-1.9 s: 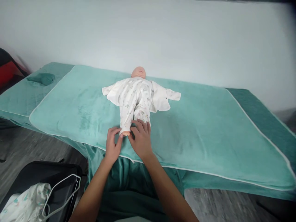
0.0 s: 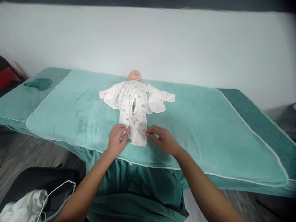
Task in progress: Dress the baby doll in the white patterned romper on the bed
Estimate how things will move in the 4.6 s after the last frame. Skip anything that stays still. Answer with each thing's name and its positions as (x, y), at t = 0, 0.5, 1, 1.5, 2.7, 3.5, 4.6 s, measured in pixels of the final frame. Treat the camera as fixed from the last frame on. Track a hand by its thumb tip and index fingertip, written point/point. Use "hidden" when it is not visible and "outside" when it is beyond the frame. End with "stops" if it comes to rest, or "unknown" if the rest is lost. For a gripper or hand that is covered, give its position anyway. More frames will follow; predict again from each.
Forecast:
left hand: (126, 132)/(129, 132) (129, 86)/(131, 84) (130, 82)/(132, 82) (133, 84)/(130, 85) (126, 83)/(124, 85) (124, 101)/(122, 102) (118, 127)/(117, 128)
right hand: (146, 133)/(146, 136) (143, 85)/(143, 84) (142, 86)/(144, 87) (139, 82)/(140, 83) (139, 82)/(141, 84) (139, 91)/(138, 86) (146, 109)/(145, 105)

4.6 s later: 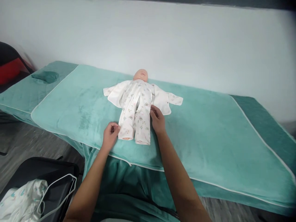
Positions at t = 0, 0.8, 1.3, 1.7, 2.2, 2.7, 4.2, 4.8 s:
left hand: (120, 127)/(119, 128) (126, 138)/(131, 139) (126, 141)/(130, 140) (124, 140)/(126, 134) (123, 142)/(128, 137) (120, 136)/(122, 134) (128, 112)/(131, 107) (131, 111)/(132, 105)
right hand: (151, 111)/(151, 106) (152, 111)/(151, 108) (152, 111)/(151, 108) (152, 111)/(151, 109) (147, 113)/(153, 119) (149, 113)/(155, 120) unknown

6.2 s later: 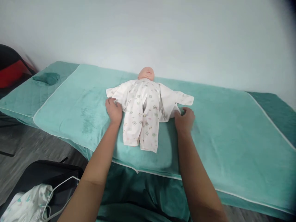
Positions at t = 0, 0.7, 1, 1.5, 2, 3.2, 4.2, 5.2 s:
white patterned baby top: (166, 101) (153, 93) (150, 94) (149, 95) (141, 98) (144, 95) (147, 96) (148, 97)
left hand: (117, 104)/(117, 100) (118, 103)/(117, 99) (118, 103)/(117, 99) (119, 104)/(118, 99) (118, 103)/(117, 99) (144, 108)/(151, 107) (139, 80)/(140, 77) (147, 80)/(150, 78)
right hand: (177, 112)/(181, 109) (155, 98)/(154, 96) (148, 110)/(148, 108) (155, 108)/(158, 115) (131, 89)/(134, 86) (157, 77)/(157, 78) (153, 80)/(153, 82) (155, 77)/(155, 80)

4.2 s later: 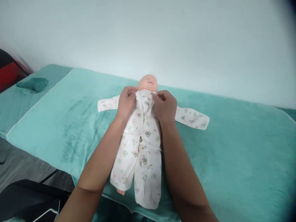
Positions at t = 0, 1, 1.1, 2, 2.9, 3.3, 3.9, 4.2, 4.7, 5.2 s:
left hand: (135, 94)/(137, 90) (146, 93)/(150, 91) unknown
right hand: (154, 95)/(154, 97) (157, 92)/(156, 94) (156, 92)/(155, 94) (150, 96)/(148, 97) (153, 98)/(149, 95) (153, 98)/(150, 94) (153, 98)/(148, 94) (153, 98)/(148, 94) (153, 97)/(149, 96) (153, 98)/(150, 96)

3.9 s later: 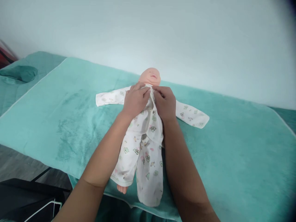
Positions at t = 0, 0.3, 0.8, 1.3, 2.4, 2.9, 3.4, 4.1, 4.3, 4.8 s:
left hand: (148, 91)/(151, 91) (148, 91)/(151, 91) (148, 92)/(151, 89) (148, 91)/(151, 90) (147, 91)/(151, 90) (148, 91)/(152, 87) (148, 91)/(153, 85) (148, 91)/(153, 86) (148, 91)/(153, 87) (149, 91)/(153, 88)
right hand: (156, 93)/(152, 89) (156, 93)/(151, 88) (157, 92)/(152, 90) (157, 92)/(153, 90) (154, 93)/(151, 88) (155, 93)/(154, 88) (154, 94)/(153, 87) (162, 95)/(153, 91) stops

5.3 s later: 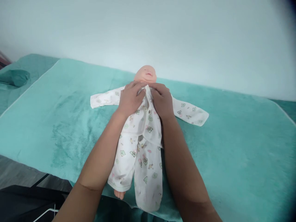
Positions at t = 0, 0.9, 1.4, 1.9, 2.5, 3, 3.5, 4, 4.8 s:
left hand: (143, 90)/(149, 85) (146, 87)/(149, 85) (145, 85)/(144, 91) (146, 85)/(146, 87) (144, 86)/(148, 87) (141, 85)/(146, 83) (144, 96)/(146, 97) stops
right hand: (154, 91)/(147, 87) (152, 88)/(148, 84) (152, 88)/(150, 86) (153, 88)/(151, 85) (154, 90)/(149, 87) (156, 89)/(153, 85) (150, 102)/(148, 103) (151, 101)/(150, 99) (150, 101)/(149, 98)

